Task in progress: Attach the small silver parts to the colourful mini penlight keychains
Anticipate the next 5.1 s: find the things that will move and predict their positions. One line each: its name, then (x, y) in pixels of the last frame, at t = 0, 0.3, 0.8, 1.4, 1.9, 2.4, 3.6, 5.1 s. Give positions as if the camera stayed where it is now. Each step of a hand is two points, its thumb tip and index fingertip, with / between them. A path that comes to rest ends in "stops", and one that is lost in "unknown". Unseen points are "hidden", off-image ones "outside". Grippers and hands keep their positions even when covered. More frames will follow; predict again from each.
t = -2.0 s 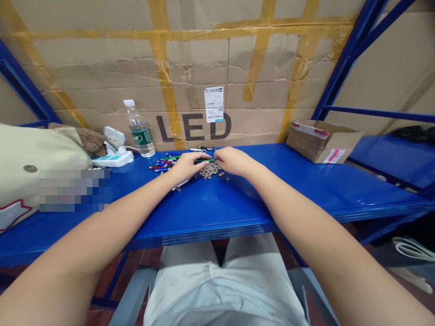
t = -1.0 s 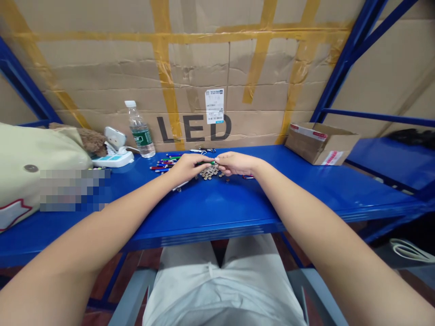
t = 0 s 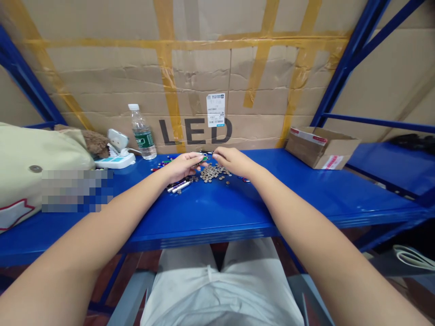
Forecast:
right hand: (214, 155)/(215, 160) (213, 157)/(216, 165) (216, 154)/(220, 163) (215, 158)/(218, 162) (216, 152)/(219, 161) (216, 153)/(219, 160) (216, 147)/(224, 162) (213, 150)/(221, 167)

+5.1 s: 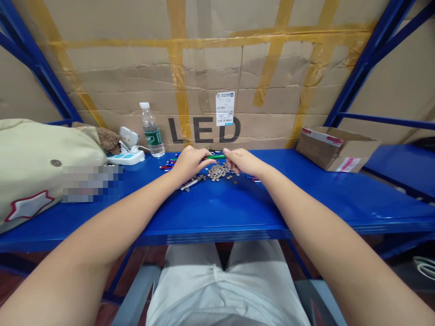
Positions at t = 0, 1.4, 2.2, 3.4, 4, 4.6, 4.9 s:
left hand: (216, 161)/(211, 160) (217, 164)/(214, 165) (214, 162)/(212, 166) (216, 157)/(215, 166) (220, 156)/(214, 161) (199, 161)/(198, 163) (182, 166)/(187, 166)
right hand: (222, 149)/(230, 166) (226, 157)/(229, 162) (217, 166)/(219, 165) (223, 154)/(224, 157) (238, 152)/(235, 146) (234, 160)/(231, 158) (231, 176)/(233, 178)

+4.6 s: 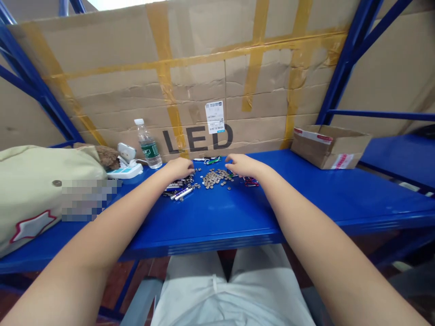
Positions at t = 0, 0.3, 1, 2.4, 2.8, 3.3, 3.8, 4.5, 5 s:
black mini penlight body: hidden (181, 170) (209, 175) stops
left hand: (193, 170)/(193, 172) (177, 176)/(182, 176) (210, 179)/(212, 176) (210, 175)/(212, 174) (207, 174)/(208, 171) (207, 176)/(209, 173) stops
right hand: (226, 167)/(224, 165) (224, 183)/(226, 185) (230, 189)/(230, 188) (214, 170)/(213, 170) (222, 182)/(220, 180) (220, 177)/(220, 180) (211, 168)/(211, 169) (233, 180)/(232, 182) (231, 177)/(232, 179)

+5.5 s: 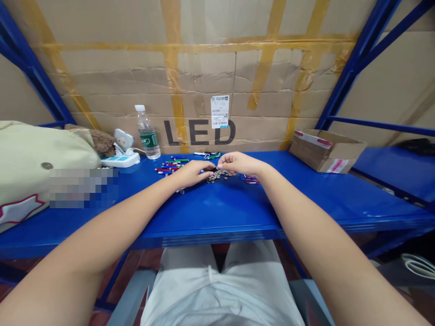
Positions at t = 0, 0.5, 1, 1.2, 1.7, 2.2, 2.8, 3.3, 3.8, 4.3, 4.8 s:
black mini penlight body: (210, 169) (210, 168) (210, 168) (210, 168) (210, 167) (204, 161) (206, 164) (208, 165) stops
left hand: (212, 173)/(217, 171) (212, 172)/(217, 170) (211, 172)/(216, 168) (212, 173)/(216, 170) (212, 171)/(215, 169) (207, 162)/(207, 161) (208, 168)/(211, 165) (209, 168)/(213, 164) (209, 168)/(213, 165) (211, 169)/(213, 169) (211, 169)/(213, 169)
right hand: (217, 167)/(220, 169) (220, 163)/(220, 164) (227, 180)/(226, 180) (222, 169)/(223, 170) (216, 164)/(217, 165) (206, 172)/(202, 169) (220, 161)/(217, 160) (220, 165)/(219, 165) stops

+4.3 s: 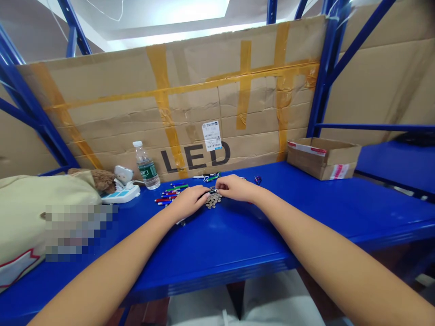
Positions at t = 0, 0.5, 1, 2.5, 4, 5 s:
right hand: (220, 191)/(218, 193) (220, 191)/(218, 193) (219, 188)/(217, 191) (219, 188)/(218, 190) (213, 186)/(216, 187) (213, 189)/(216, 190)

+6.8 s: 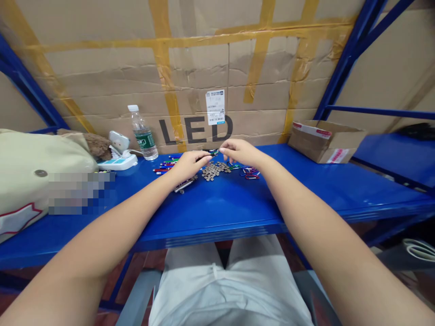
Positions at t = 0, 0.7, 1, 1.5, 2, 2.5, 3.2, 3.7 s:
black penlight cap with keychain: hidden hidden (233, 159) (216, 159) (213, 161) (214, 157) (211, 160) (209, 148)
left hand: (211, 158)/(213, 161) (208, 160)/(209, 160) (208, 161)/(209, 161) (210, 158)/(208, 161) (210, 157)/(210, 162) (206, 161)/(205, 166) (207, 163)/(206, 167) (208, 150)/(208, 148)
right hand: (220, 151)/(222, 155) (234, 162)/(228, 162) (236, 161)/(237, 162) (215, 162)/(216, 160) (211, 164)/(212, 164) (215, 159)/(215, 162) (211, 161)/(212, 167) (231, 147)/(230, 150)

